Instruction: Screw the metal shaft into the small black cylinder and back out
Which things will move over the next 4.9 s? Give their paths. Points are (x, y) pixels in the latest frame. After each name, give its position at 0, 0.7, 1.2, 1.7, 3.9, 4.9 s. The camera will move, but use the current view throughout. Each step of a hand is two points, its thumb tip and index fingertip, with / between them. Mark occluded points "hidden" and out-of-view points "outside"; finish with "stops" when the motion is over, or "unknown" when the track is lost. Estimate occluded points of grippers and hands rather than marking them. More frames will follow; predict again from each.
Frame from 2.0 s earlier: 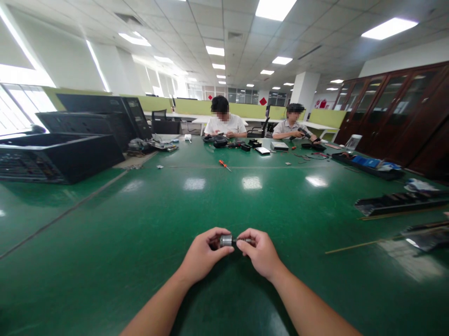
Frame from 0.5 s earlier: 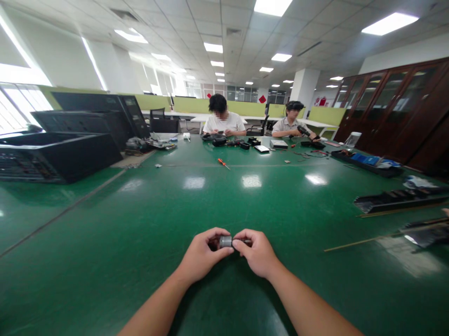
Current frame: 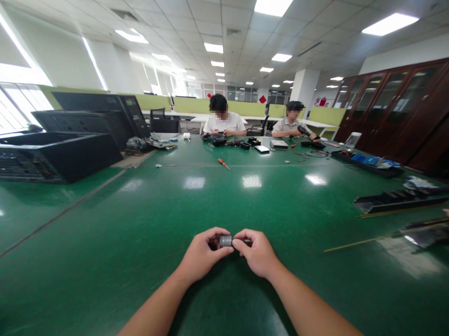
metal shaft with silver cylindrical body: (227, 241) (226, 241) (226, 241) (226, 241) outside outside
left hand: (231, 248)/(231, 237) (231, 248)/(230, 237) (231, 248)/(230, 237) (231, 249)/(230, 237) (178, 307)/(185, 270) unknown
right hand: (234, 242)/(232, 244) (233, 241)/(232, 245) (233, 243)/(232, 244) (233, 245)/(231, 243) (217, 269)/(221, 280) (227, 246)/(228, 259)

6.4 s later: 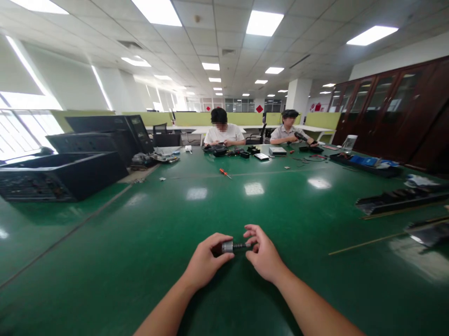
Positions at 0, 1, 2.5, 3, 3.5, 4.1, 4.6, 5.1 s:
right hand: (251, 254)/(244, 229) (240, 252)/(237, 248) (242, 250)/(239, 247) (242, 251)/(240, 247) (242, 250)/(240, 247) stops

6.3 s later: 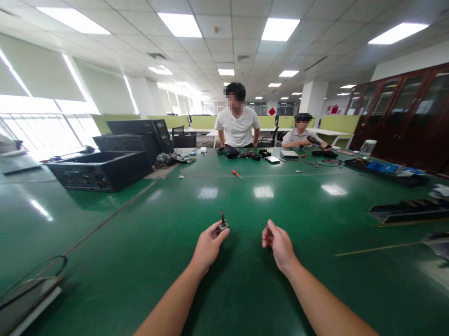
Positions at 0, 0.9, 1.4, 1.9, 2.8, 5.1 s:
metal shaft with silver cylindrical body: (223, 224) outside outside outside outside (241, 269)
small black cylinder: (267, 229) (238, 263) (242, 265) hidden hidden hidden
left hand: (230, 229)/(228, 220) (168, 304)/(163, 265) (239, 271)/(244, 259) outside/(53, 318) outside/(103, 310) unknown
right hand: (270, 219)/(265, 233) (243, 254)/(234, 265) (245, 252)/(235, 272) (264, 230)/(257, 238) (260, 235)/(254, 241) (252, 262)/(245, 262)

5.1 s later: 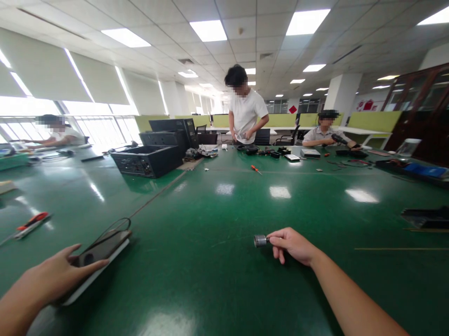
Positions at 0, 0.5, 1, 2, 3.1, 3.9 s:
smartphone: hidden hidden (100, 252) (90, 251) (96, 254) (96, 253)

